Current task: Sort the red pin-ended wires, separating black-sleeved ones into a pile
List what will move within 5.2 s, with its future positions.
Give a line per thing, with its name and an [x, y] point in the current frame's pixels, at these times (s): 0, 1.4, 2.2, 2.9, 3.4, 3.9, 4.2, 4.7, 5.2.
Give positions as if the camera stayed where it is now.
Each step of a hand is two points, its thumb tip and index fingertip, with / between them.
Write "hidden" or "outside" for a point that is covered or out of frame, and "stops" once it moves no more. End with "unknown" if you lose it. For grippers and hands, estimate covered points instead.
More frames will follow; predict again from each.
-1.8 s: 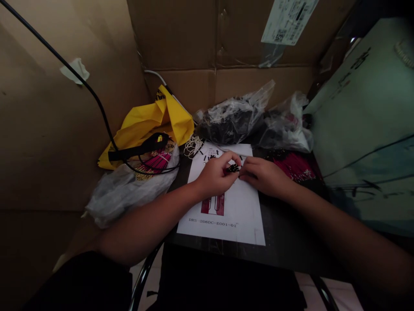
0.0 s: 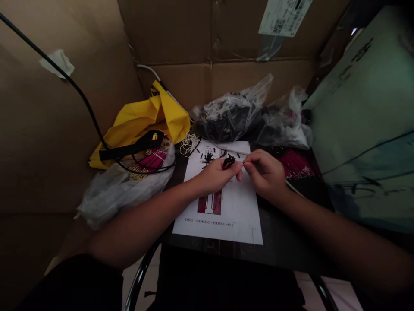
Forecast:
small bunch of black-sleeved red wires: [227, 163] [232, 168] [231, 170] [230, 171] [229, 173] [232, 175] [233, 184] [234, 181] [234, 179]
left hand: [244, 164]/[239, 179] [229, 173]/[230, 177] [232, 177]/[229, 182] [229, 174]/[225, 175] [226, 175]/[222, 173] [230, 177]/[226, 174] [232, 184]/[227, 180] [235, 184]/[229, 183] [252, 194]/[245, 194]
right hand: [246, 163]/[247, 167] [241, 174]/[240, 172] [243, 173]/[239, 173] [241, 180]/[237, 177] [239, 182]/[235, 181] [236, 193]/[242, 175] [235, 199]/[236, 175] [237, 193]/[237, 177] [241, 208]/[232, 165]

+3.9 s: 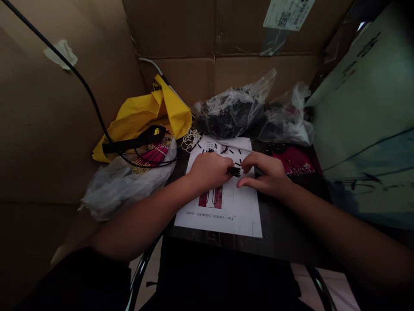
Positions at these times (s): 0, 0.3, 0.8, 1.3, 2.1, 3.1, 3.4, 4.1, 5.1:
small bunch of black-sleeved red wires: [233, 171] [234, 179] [235, 177] [235, 173] [222, 173] hidden hidden hidden [217, 177]
large bundle of black-sleeved red wires: [294, 161] [294, 161] [294, 161] [294, 161] [294, 161] [294, 161] [294, 161] [288, 157] [285, 155]
white cable: [272, 161] [272, 161] [272, 161] [272, 161] [272, 161] [280, 164] [290, 164] [282, 195] [293, 168]
left hand: [231, 173]/[227, 169] [233, 179]/[228, 175] [236, 179]/[230, 179] [252, 188]/[246, 188] [218, 175]/[214, 176] [232, 163]/[221, 162] [255, 151]/[264, 145] [258, 174]/[246, 173] [260, 165]/[269, 142]
right hand: [237, 187]/[243, 170] [236, 193]/[237, 170] [238, 187]/[238, 172] [242, 200]/[234, 159] [295, 170]/[297, 156] [293, 180]/[301, 182] [298, 184]/[303, 188] [283, 156]/[308, 154] [291, 150]/[300, 158]

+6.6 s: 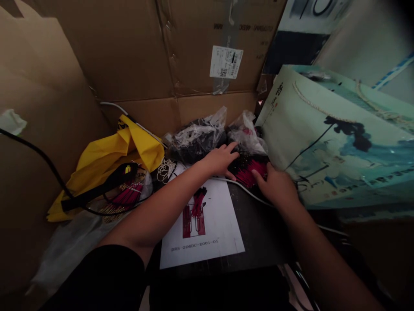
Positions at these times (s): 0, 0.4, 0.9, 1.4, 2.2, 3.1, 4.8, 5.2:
large bundle of black-sleeved red wires: [249, 171] [247, 170] [247, 170] [246, 169] [246, 170] [247, 168] [241, 169] [240, 169]
left hand: [235, 179]/[238, 157] [236, 178]/[238, 156] [237, 179]/[235, 159] [236, 179]/[236, 159] [238, 179]/[236, 162] [238, 155]/[242, 148] [243, 146]/[248, 156] [238, 142]/[250, 155]
right hand: [256, 170]/[269, 166] [251, 166]/[268, 158] [254, 170]/[268, 163] [241, 176]/[263, 160] [240, 180]/[261, 159] [245, 178]/[257, 159] [242, 182]/[240, 163] [241, 182]/[242, 174]

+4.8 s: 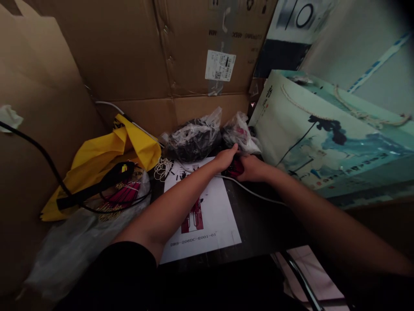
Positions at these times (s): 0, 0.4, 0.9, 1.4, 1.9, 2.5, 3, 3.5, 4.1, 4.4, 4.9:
large bundle of black-sleeved red wires: [236, 166] [235, 166] [232, 166] [237, 163] [227, 178] [224, 188] [223, 192] stops
left hand: [238, 144]/[242, 154] [232, 140]/[244, 153] [228, 142]/[241, 156] [217, 137]/[230, 146] [232, 162]/[236, 154] [223, 177]/[231, 168] [222, 179]/[234, 178] [220, 181]/[231, 177] [211, 176]/[228, 163] [197, 174]/[216, 159] [219, 178]/[227, 173]
right hand: [237, 178]/[235, 160] [236, 178]/[236, 171] [233, 175]/[234, 168] [241, 174]/[239, 167] [212, 192]/[212, 181] [209, 201]/[208, 188] [208, 202]/[208, 193] [207, 203]/[207, 191] unknown

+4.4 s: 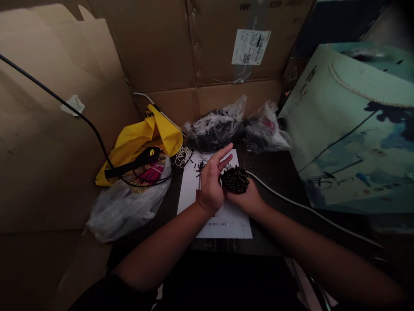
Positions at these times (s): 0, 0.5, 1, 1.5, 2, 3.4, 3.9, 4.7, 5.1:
large bundle of black-sleeved red wires: [235, 181] [235, 182] [235, 185] [233, 182] [260, 172] [235, 177] [229, 186] [182, 151] [172, 156]
left hand: [211, 162]/[232, 149] [234, 169]/[243, 165] [236, 174]/[245, 172] [241, 174]/[244, 171] [236, 193]/[240, 161] [245, 190]/[241, 181] unknown
right hand: [223, 190]/[224, 182] [222, 187]/[223, 176] [224, 188]/[223, 183] [224, 190]/[223, 182] [236, 175]/[235, 161] [228, 194]/[233, 155] [219, 193]/[209, 186] [227, 158]/[214, 159] [211, 188]/[210, 191]

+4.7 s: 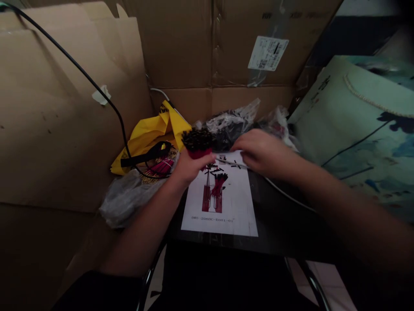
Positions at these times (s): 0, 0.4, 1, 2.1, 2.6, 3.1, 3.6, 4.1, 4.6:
small bunch of black-sleeved red wires: [219, 184] [217, 184] [218, 185] [228, 185] stops
large bundle of black-sleeved red wires: [198, 145] [188, 149] [196, 153] [201, 158] stops
left hand: [218, 157]/[213, 157] [205, 156]/[202, 163] [213, 162]/[207, 168] [217, 166]/[211, 172] unknown
right hand: [242, 155]/[228, 155] [220, 184]/[219, 187] [224, 185]/[222, 186] [243, 190]/[240, 188] [241, 186]/[239, 186] [244, 184]/[238, 183] [240, 182]/[237, 184] stops

